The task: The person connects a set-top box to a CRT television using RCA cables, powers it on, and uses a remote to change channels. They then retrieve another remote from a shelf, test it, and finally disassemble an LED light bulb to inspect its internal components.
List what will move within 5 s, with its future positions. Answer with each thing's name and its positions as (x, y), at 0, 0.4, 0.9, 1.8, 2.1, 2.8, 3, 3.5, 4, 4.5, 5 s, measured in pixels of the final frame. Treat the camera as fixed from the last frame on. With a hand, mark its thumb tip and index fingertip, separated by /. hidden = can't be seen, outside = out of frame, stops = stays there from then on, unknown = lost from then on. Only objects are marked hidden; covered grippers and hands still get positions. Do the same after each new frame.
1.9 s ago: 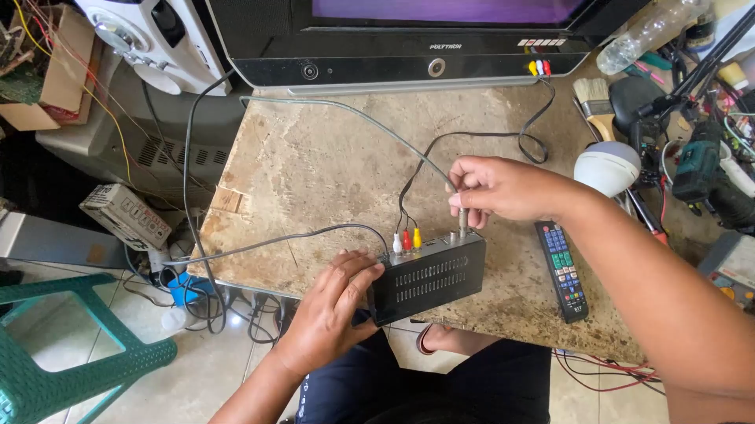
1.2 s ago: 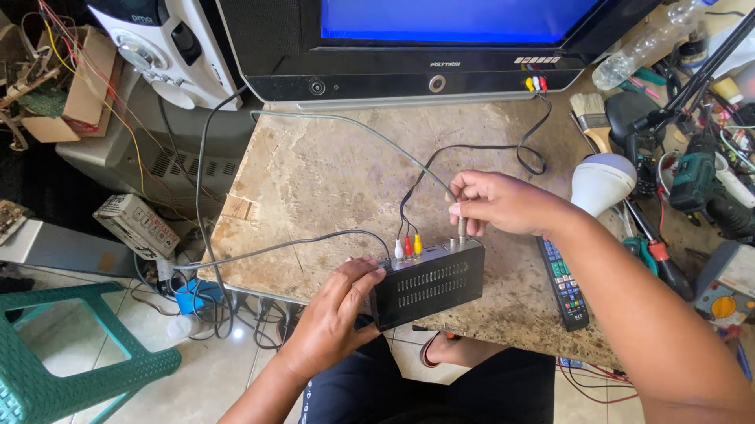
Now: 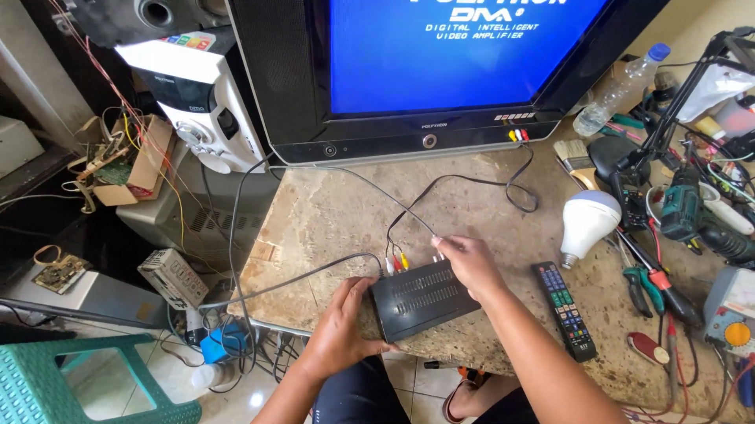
black set-top box: (425, 298) (426, 298) (427, 319) (427, 316) (424, 316) (420, 317) (417, 314) (412, 306) stops
gray antenna cable: (372, 185) (380, 200) (378, 199) (374, 199) (375, 202) (374, 202) stops
left hand: (399, 351)/(373, 278) (389, 357)/(368, 279) (405, 384)/(373, 296) (404, 281)/(371, 268) (400, 282)/(370, 268) (402, 281)/(379, 265) (399, 272)/(379, 264) (384, 255)/(377, 259) stops
right hand: (433, 241)/(433, 239) (465, 247)/(449, 242) (428, 257)/(436, 265) (430, 257)/(430, 251) (431, 258)/(431, 249) (432, 256)/(433, 250) (493, 189)/(502, 179) (508, 145)/(512, 147) (511, 145)/(513, 149) (512, 145)/(513, 147) (530, 128)/(530, 136)

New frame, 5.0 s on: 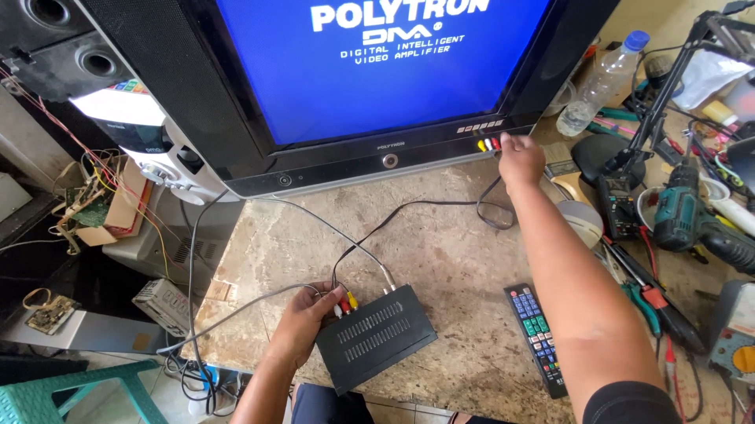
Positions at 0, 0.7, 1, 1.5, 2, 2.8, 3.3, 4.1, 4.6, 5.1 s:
black set-top box: (375, 337) (381, 336) (379, 338) (376, 338) (378, 337) (380, 336) (379, 331) (379, 333) (381, 329) (384, 319)
left hand: (342, 288)/(341, 290) (342, 299)/(334, 295) (339, 303)/(331, 300) (338, 302)/(330, 297) (343, 299)/(335, 295) (343, 298)/(336, 294) (337, 290)/(334, 293) (313, 333)/(297, 319) (365, 386)/(333, 329) (359, 384)/(328, 321)
right hand: (505, 134)/(508, 141) (505, 139)/(495, 147) (504, 140)/(496, 146) (496, 138)/(486, 148) (493, 141)/(488, 152) (485, 143)/(480, 148) (492, 171)/(516, 164) (531, 379)/(544, 362) (525, 352)/(544, 332) (424, 363)/(445, 312)

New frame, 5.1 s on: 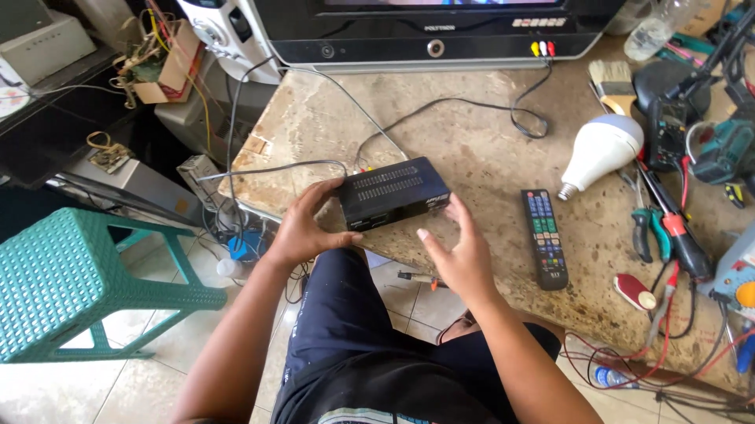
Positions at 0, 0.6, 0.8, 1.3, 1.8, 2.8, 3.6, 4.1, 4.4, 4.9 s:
black set-top box: (393, 193) (380, 174) (378, 171) (377, 170) (372, 173) stops
left hand: (360, 240)/(341, 181) (344, 214)/(328, 166) (341, 211)/(327, 164) (339, 205)/(327, 162) (340, 207)/(329, 163) (341, 211)/(328, 165) (344, 214)/(330, 166) (345, 210)/(330, 164) (345, 213)/(329, 164) (338, 206)/(327, 164)
right hand: (422, 232)/(451, 195) (411, 209)/(437, 165) (401, 205)/(433, 160) (367, 195)/(349, 178) (370, 191)/(348, 184) (366, 198)/(357, 188) (370, 201)/(359, 189) (368, 202)/(359, 188) (376, 199)/(370, 198) (368, 196)/(367, 195)

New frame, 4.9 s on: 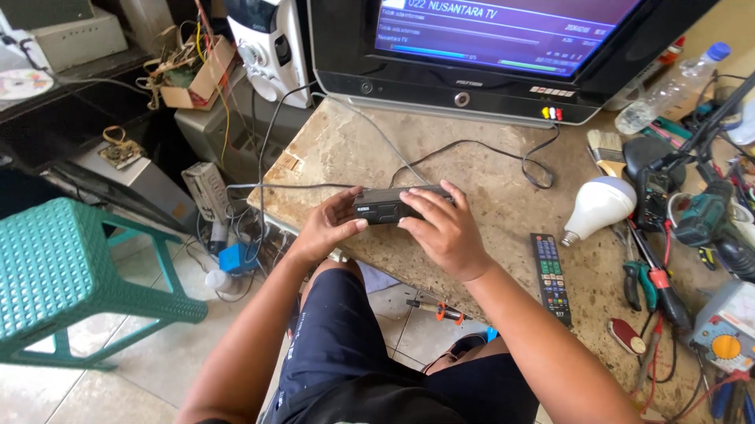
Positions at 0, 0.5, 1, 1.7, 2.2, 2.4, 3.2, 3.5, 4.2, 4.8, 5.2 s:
black set-top box: (401, 205) (400, 205) (397, 206) (398, 204) (398, 205) (399, 204) (404, 204) (403, 207) (413, 226) stops
left hand: (367, 228)/(358, 188) (364, 230)/(357, 189) (363, 230)/(357, 189) (363, 229)/(358, 189) (364, 231)/(358, 189) (365, 231)/(360, 188) (369, 232)/(361, 188) (369, 233)/(360, 188) (375, 254)/(365, 202) (381, 263)/(376, 206) (390, 275)/(382, 199)
right hand: (403, 223)/(403, 222) (407, 223)/(394, 219) (410, 224)/(396, 222) (409, 224)/(398, 221) (408, 224)/(396, 222) (407, 225)/(397, 223) (404, 223)/(395, 215) (406, 227)/(393, 216) (434, 266)/(441, 248) (520, 283)/(551, 270) (527, 285)/(552, 272)

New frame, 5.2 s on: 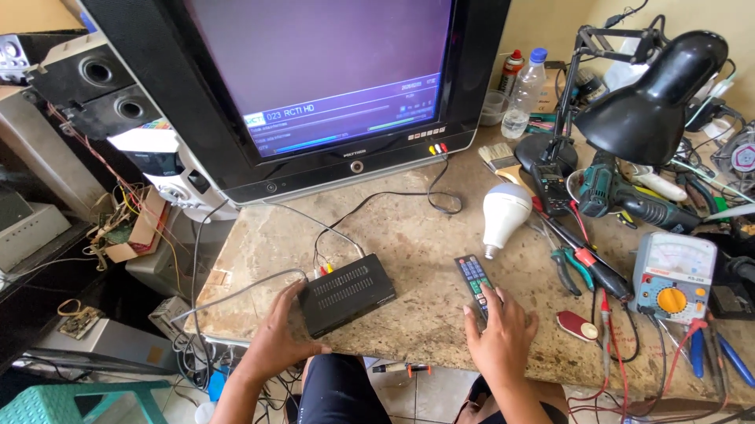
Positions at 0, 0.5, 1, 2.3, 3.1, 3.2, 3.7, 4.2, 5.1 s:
black remote with colored buttons: (479, 291) (480, 285) (473, 289) (464, 295) (459, 293) (450, 290) (436, 284) stops
left hand: (330, 353)/(301, 283) (321, 328)/(308, 288) (323, 325)/(308, 290) (328, 326)/(309, 289) (283, 293)/(283, 284) (285, 293)/(285, 286) (302, 294)/(291, 282) (328, 330)/(292, 278) (328, 330)/(290, 290)
right hand: (467, 310)/(486, 289) (470, 310)/(483, 290) (470, 316)/(479, 293) (466, 313)/(478, 294) (466, 310)/(482, 293) (457, 300)/(469, 284) (326, 252)/(325, 247) (326, 266)/(327, 249) (318, 269)/(321, 244)

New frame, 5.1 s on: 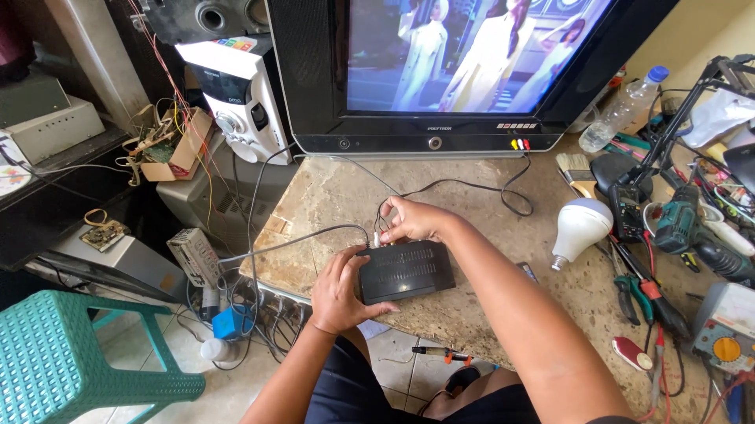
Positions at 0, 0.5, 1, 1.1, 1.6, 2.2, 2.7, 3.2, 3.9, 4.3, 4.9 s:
left hand: (398, 307)/(368, 259) (399, 307)/(368, 258) (399, 302)/(368, 253) (398, 300)/(368, 249) (373, 271)/(362, 245) (374, 268)/(363, 249) (365, 267)/(353, 242) stops
right hand: (382, 241)/(384, 215) (378, 244)/(366, 206) (423, 197)/(423, 187) (476, 176)/(478, 175) (513, 149)/(508, 154) (508, 146)/(505, 147) (530, 151)/(555, 151) (534, 166)/(540, 169) (505, 144)/(504, 148) (511, 144)/(506, 148) (523, 145)/(516, 149)

